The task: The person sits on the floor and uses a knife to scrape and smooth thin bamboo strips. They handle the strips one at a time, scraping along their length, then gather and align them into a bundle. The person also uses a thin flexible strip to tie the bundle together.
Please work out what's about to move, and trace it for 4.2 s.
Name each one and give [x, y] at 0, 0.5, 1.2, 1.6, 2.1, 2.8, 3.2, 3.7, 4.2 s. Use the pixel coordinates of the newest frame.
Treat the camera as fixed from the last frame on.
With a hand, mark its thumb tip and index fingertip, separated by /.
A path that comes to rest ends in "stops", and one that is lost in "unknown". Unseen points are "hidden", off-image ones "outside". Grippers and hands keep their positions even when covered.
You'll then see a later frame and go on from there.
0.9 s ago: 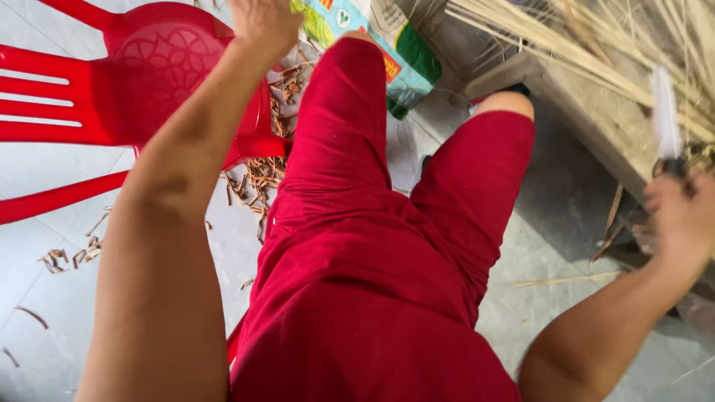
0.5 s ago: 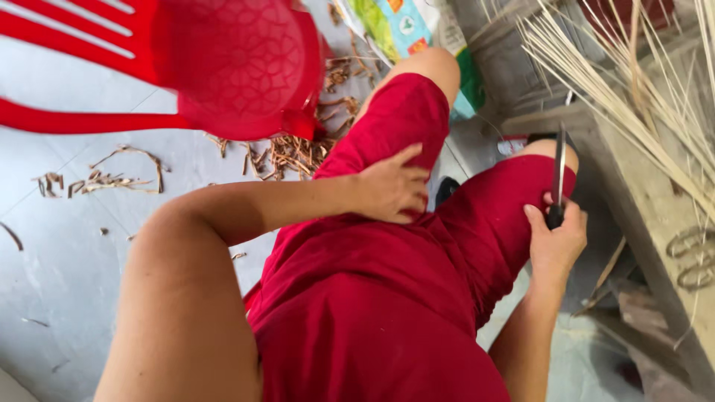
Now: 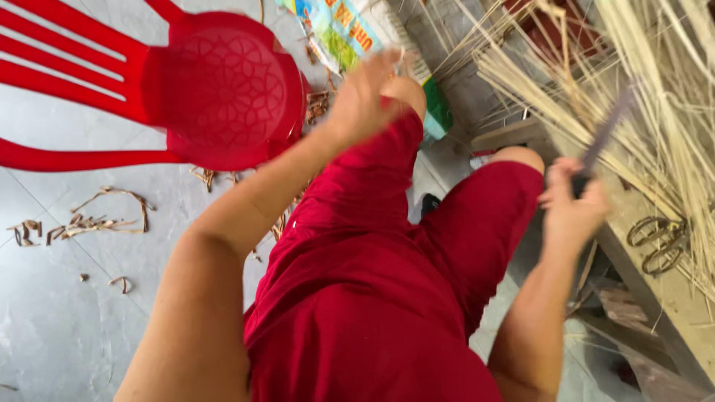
knife with black handle: [600, 142] [495, 163] [480, 165] [497, 172] [467, 135] [419, 126] [463, 60] [608, 152] [563, 140]
left hand: [407, 101]/[404, 65] [420, 140]/[421, 120] [361, 104]/[353, 118] [367, 92]/[359, 111] [400, 146]/[394, 132] [408, 94]/[408, 90] [422, 101]/[423, 96] [460, 125]/[462, 123] [476, 120]/[483, 113]
right hand: [559, 168]/[565, 166] [487, 167]/[499, 163] [485, 166]/[495, 161] [492, 168]/[491, 166] [457, 151]/[455, 156] [418, 126]/[411, 132] [469, 68]/[460, 62] [590, 153]/[614, 150] [557, 182]/[572, 187]

